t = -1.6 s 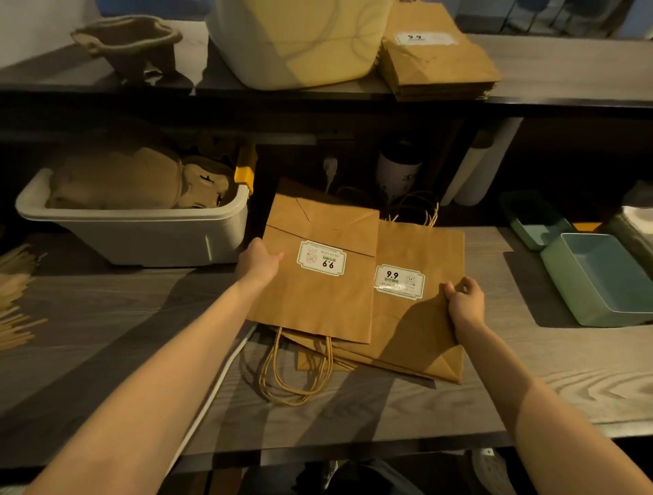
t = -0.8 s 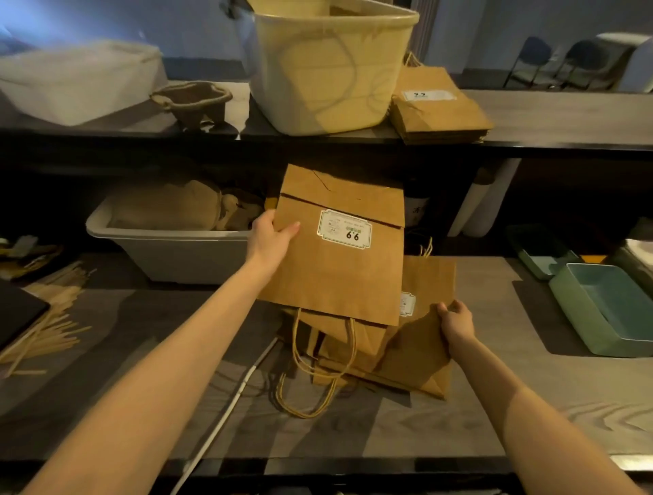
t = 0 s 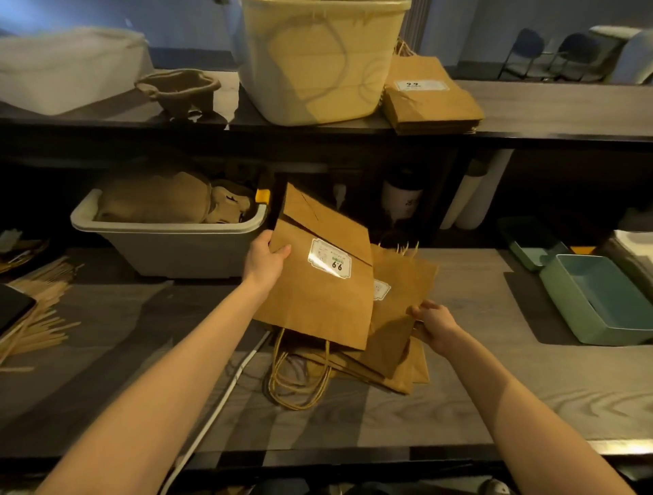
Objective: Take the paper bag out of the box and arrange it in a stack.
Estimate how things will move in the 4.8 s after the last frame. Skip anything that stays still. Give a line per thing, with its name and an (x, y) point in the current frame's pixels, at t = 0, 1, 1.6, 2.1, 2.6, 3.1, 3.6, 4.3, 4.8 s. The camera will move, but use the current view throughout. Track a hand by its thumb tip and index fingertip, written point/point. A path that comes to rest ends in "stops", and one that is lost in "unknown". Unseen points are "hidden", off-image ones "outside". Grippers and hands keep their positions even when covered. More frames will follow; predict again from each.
brown paper bag with white label: (321, 269) (384, 296) (370, 301) (368, 295) (390, 298) (380, 297) (370, 332) hidden hidden
brown paper bag with white label: (321, 351) (321, 351) (294, 306) (318, 330) (301, 289) (271, 262) (306, 296) (393, 272) (372, 299)
stack of brown paper bags: (388, 314) (347, 352) (358, 317) (358, 309) (380, 311) (368, 316) (361, 365) (361, 365) (365, 317)
left hand: (288, 241)/(286, 233) (327, 250)/(332, 245) (297, 294)/(294, 296) (305, 279)/(312, 277) (280, 282)/(278, 274) (265, 228)/(264, 207) (315, 218)/(330, 206) (358, 243)/(357, 234) (322, 285)/(316, 290)
right hand: (414, 308)/(407, 302) (435, 272)/(435, 266) (409, 305)/(418, 314) (403, 292)/(415, 302) (420, 301)/(426, 299) (406, 301)/(417, 301) (426, 234)/(441, 216) (452, 245)/(456, 233) (419, 311)/(431, 319)

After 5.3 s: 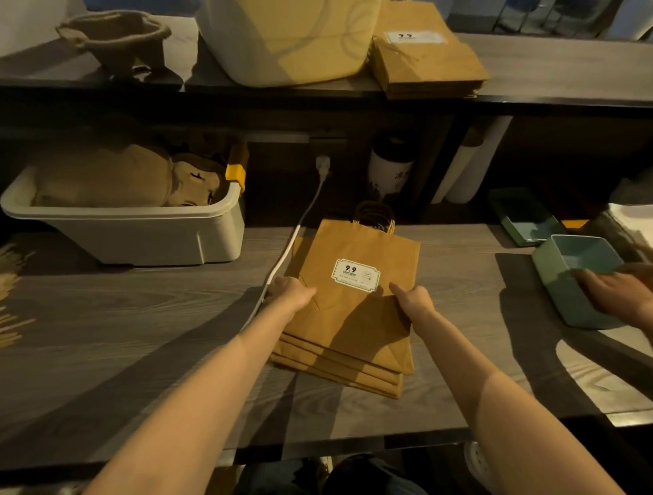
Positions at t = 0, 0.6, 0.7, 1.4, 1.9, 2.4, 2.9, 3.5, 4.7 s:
brown paper bag with white label: (354, 290) (371, 285) (378, 281) (340, 250) (358, 231) (467, 122) outside outside (527, 47)
stack of brown paper bags: (349, 304) (364, 304) (373, 301) (339, 258) (359, 239) (500, 107) outside outside (532, 47)
left hand: (316, 288)/(287, 286) (327, 278)/(297, 265) (331, 279)/(303, 258) (301, 278)/(260, 231) (301, 270)/(270, 225) (392, 165)/(375, 83) (502, 29)/outside outside (472, 74)/(465, 48)
right hand: (389, 282)/(398, 297) (416, 286)/(431, 291) (432, 286)/(444, 289) (379, 264)/(404, 244) (401, 277)/(430, 237) (520, 180)/(569, 122) outside/(627, 103) (570, 25)/(573, 37) (551, 58)/(562, 67)

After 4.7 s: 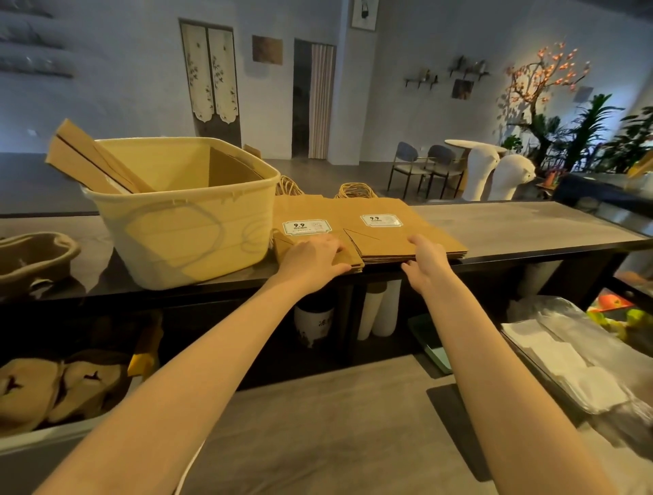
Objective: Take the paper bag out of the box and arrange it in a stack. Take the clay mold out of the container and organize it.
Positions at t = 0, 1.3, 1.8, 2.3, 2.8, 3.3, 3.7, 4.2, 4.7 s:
brown paper bag with white label: (393, 227) (334, 232) stops
stack of brown paper bags: (393, 233) (336, 239) stops
white plastic bin with orange latch: (56, 429) outside outside outside outside stops
brown molded pulp cup holder: (26, 393) (26, 393) (26, 393) (26, 393) (26, 393) (11, 449) outside (16, 385) outside
left hand: (351, 260)/(344, 239) outside outside outside outside outside outside outside outside
right hand: (406, 243)/(418, 243) (116, 370)/(142, 353) (130, 386)/(149, 374) (132, 431)/(139, 420) (57, 417)/(88, 381) outside/(56, 403) outside (9, 357)/(27, 351) outside

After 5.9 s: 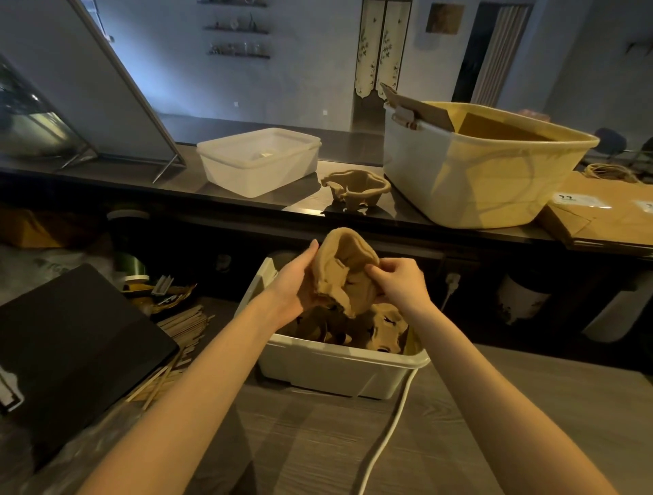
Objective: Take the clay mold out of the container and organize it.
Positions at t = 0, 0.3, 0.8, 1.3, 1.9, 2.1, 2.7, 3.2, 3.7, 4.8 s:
brown molded pulp cup holder: (326, 276) (337, 282) (313, 265) (303, 270) (317, 279) (320, 276) (316, 276) (303, 272) (306, 276) hidden
brown molded pulp cup holder: (346, 270) (341, 274) (316, 259) (305, 264) (319, 272) (322, 270) hidden hidden hidden hidden
brown molded pulp cup holder: (386, 328) (386, 328) (369, 324) (371, 295) (326, 249) (324, 258) (320, 264) (304, 260) (307, 265) hidden
brown molded pulp cup holder: (381, 283) (381, 283) (381, 283) hidden hidden hidden (378, 281) (366, 272) (355, 233) (285, 258)
left hand: (318, 242)/(345, 254) (326, 255)/(330, 258) (298, 242)/(300, 246) (289, 247)/(283, 242) (296, 241)/(318, 254) (283, 236)/(321, 254) (294, 244)/(301, 252) (275, 242)/(286, 249) (287, 249)/(291, 257) (258, 245)/(258, 250)
right hand: (366, 262)/(361, 265) (376, 251)/(368, 261) (354, 311)/(357, 292) (372, 267)/(367, 260) (352, 249)/(347, 232) (346, 268)/(338, 252) (377, 286)/(380, 261) (381, 266)/(381, 261) (395, 232)/(395, 224) (329, 293)/(331, 282)

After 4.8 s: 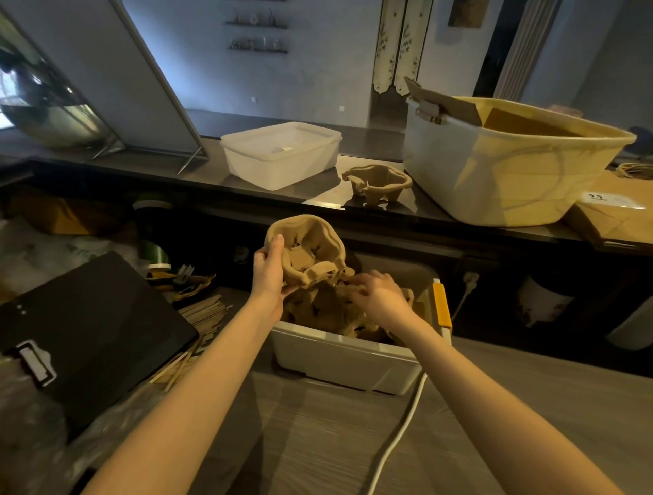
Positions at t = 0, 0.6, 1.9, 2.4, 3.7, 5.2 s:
brown molded pulp cup holder: (306, 250) (267, 251) (311, 278) hidden hidden hidden
brown molded pulp cup holder: (311, 309) (296, 300) (297, 254) (308, 272) (304, 262) hidden
brown molded pulp cup holder: (400, 313) (400, 313) (400, 313) (400, 313) (367, 231) (298, 258)
left hand: (280, 237)/(279, 242) (237, 242)/(237, 243) (298, 245)/(317, 266) (307, 243)/(326, 261) (288, 242)/(292, 253) (285, 249)/(274, 246)
right hand: (348, 286)/(349, 276) (295, 298)/(310, 278) (353, 262)/(343, 249) (363, 259)/(334, 251) (354, 234)/(387, 205) (355, 304)/(360, 288)

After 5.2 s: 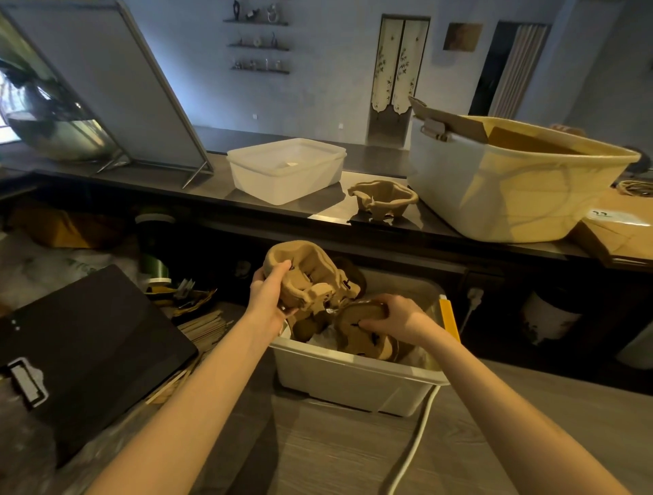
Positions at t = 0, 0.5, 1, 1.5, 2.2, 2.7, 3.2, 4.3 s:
brown molded pulp cup holder: (303, 274) (309, 275) (318, 294) hidden hidden hidden hidden hidden
brown molded pulp cup holder: (362, 327) (379, 258) (334, 273) (336, 268) (329, 276) (317, 274) (314, 271) (322, 291)
brown molded pulp cup holder: hidden (378, 323) (378, 323) (378, 323) (378, 323) (375, 324) (396, 282) (349, 285)
left hand: (290, 264)/(278, 261) (292, 254)/(288, 261) (308, 255)/(316, 274) (307, 261)/(335, 285) (311, 260)/(320, 268) (293, 255)/(301, 268) (300, 258)/(281, 261) (317, 254)/(339, 270)
right hand: (360, 320)/(365, 304) (377, 261)/(388, 224) (357, 278)/(352, 259) (370, 300)/(352, 280) (394, 278)/(386, 259) (368, 301)/(387, 306) (382, 254)/(397, 235) (353, 268)/(359, 254)

